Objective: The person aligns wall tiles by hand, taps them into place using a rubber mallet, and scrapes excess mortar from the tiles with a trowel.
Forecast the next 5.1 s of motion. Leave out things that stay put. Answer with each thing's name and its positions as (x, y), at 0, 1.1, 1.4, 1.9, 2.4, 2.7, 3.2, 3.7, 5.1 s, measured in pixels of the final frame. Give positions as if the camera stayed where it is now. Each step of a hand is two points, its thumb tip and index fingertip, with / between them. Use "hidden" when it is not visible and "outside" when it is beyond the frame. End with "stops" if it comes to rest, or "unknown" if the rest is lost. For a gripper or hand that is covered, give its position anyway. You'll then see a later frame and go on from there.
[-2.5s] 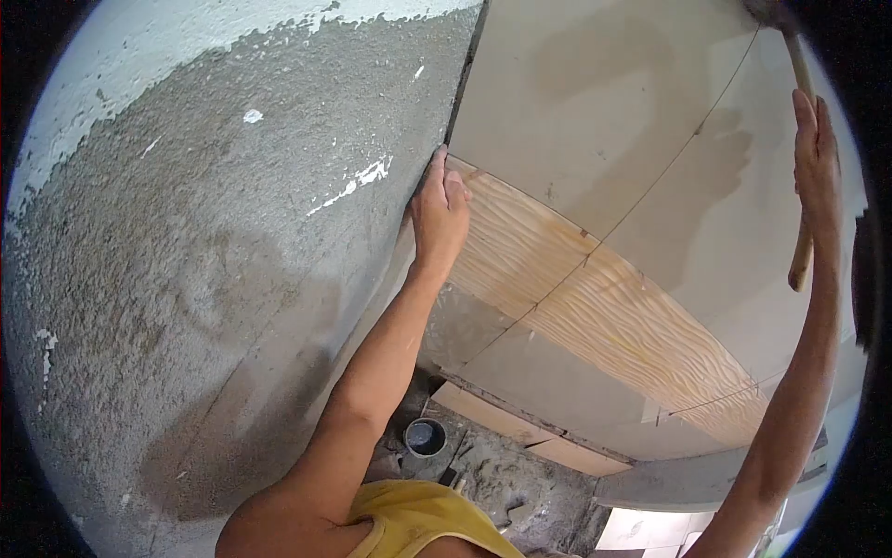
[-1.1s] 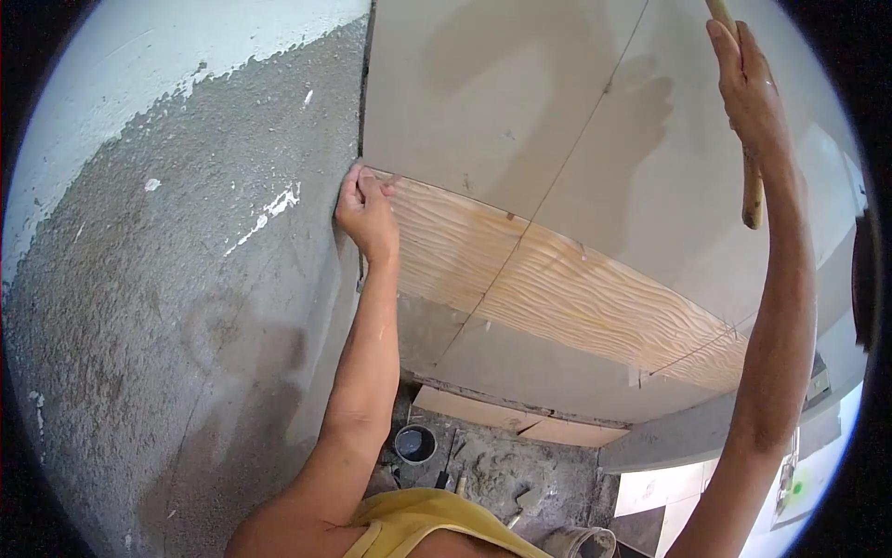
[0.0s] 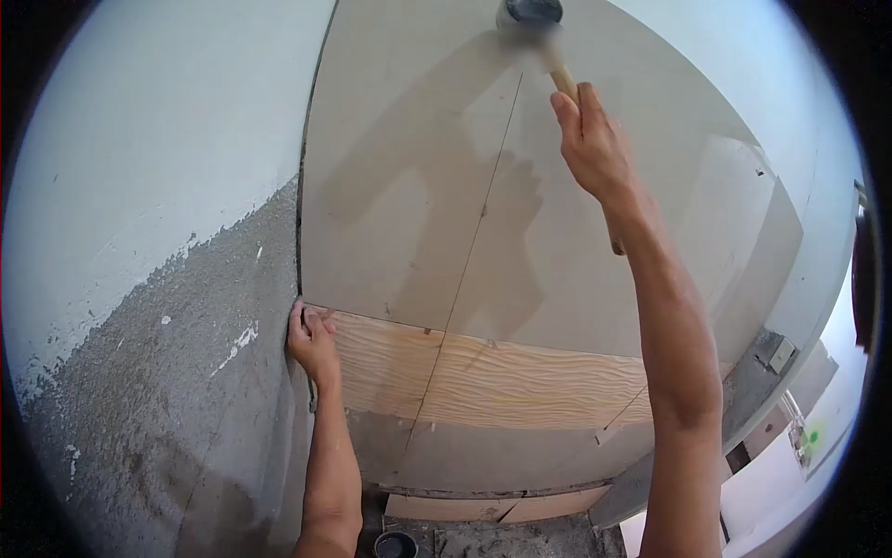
rubber mallet with wooden handle: (562, 77) (542, 72) (541, 65) (539, 67) (538, 76) (529, 54) (507, 10) (490, 7) (529, 46)
right hand: (558, 96)/(574, 114) (539, 90)/(556, 99) (537, 87)/(553, 99) (531, 89)/(549, 97) (529, 91)/(548, 97) (526, 75)/(546, 80) (490, 18)/(521, 21) (487, 20)/(510, 27) (487, 16)/(511, 21)

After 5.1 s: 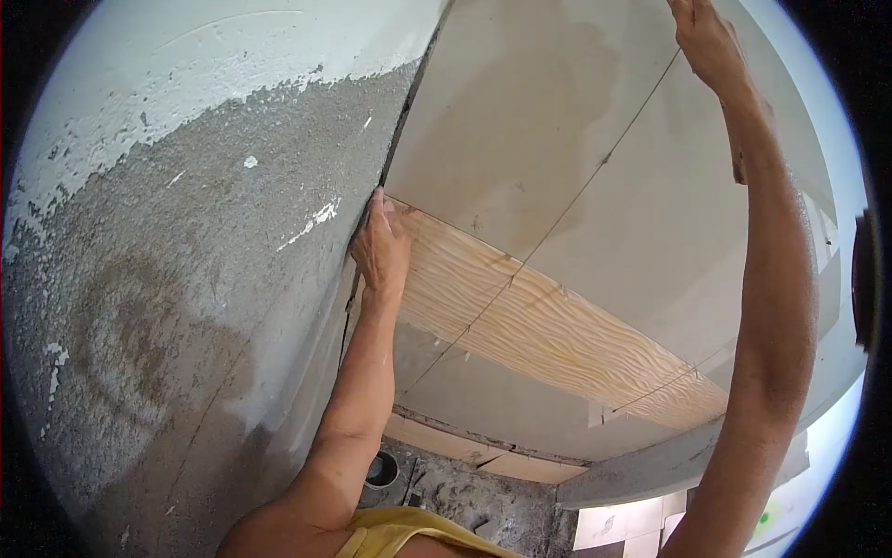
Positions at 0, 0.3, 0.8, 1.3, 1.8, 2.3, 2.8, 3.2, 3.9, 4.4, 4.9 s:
rubber mallet with wooden handle: (704, 35) (700, 27) (706, 47) (709, 48) (716, 66) (719, 101) (717, 101) (716, 100) (721, 82) (773, 83) (852, 256)
left hand: (389, 205)/(376, 188) (386, 204)/(385, 188) (385, 209)/(383, 189) (387, 207)/(378, 189) (395, 205)/(387, 189) (382, 207)/(380, 189) (385, 210)/(383, 189) (385, 212)/(383, 190) (386, 216)/(383, 190) (387, 226)/(381, 202) (610, 184)/(617, 100)
right hand: outside/(691, 6) outside/(689, 4) outside outside outside/(684, 6) outside/(686, 3) outside/(685, 9) outside/(683, 5) (688, 10)/(698, 21) (773, 98)/(781, 110) (848, 275)/(850, 269)

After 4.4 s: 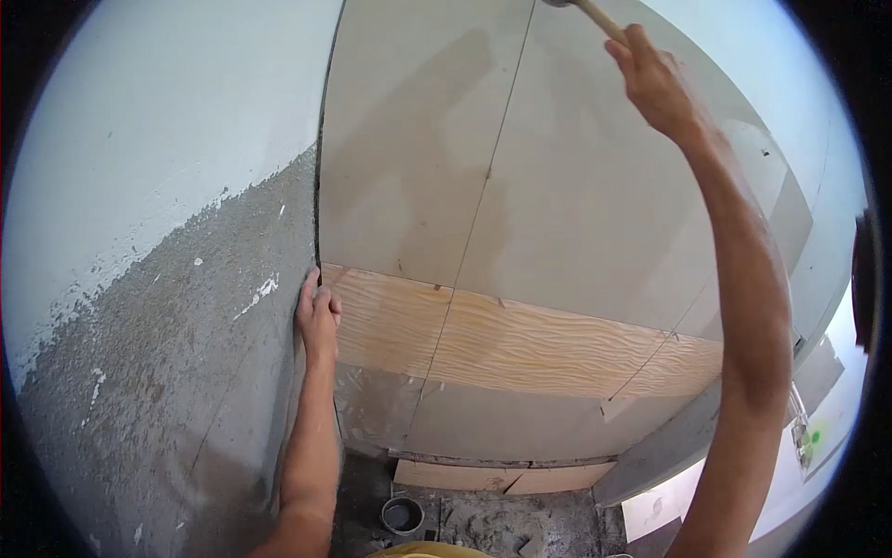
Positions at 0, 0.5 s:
rubber mallet with wooden handle: (610, 28) (775, 147)
left hand: (326, 287)/(319, 268) (494, 194)/(471, 121)
right hand: (613, 43)/(631, 50) (776, 167)/(781, 161)

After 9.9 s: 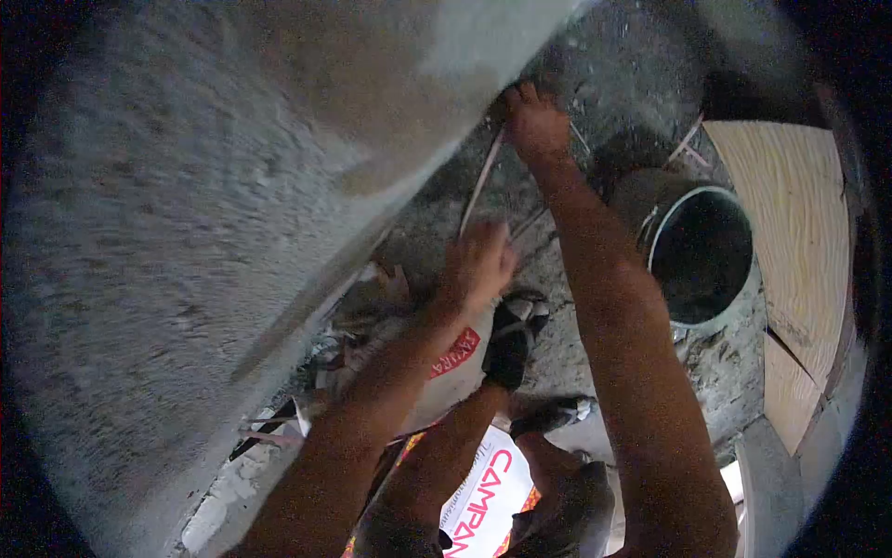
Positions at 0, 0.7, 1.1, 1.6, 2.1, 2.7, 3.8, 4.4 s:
left hand: (506, 251)/(502, 233) (493, 489)/(483, 471) outside unknown
right hand: (511, 114)/(512, 96) (499, 309)/(503, 287) unknown

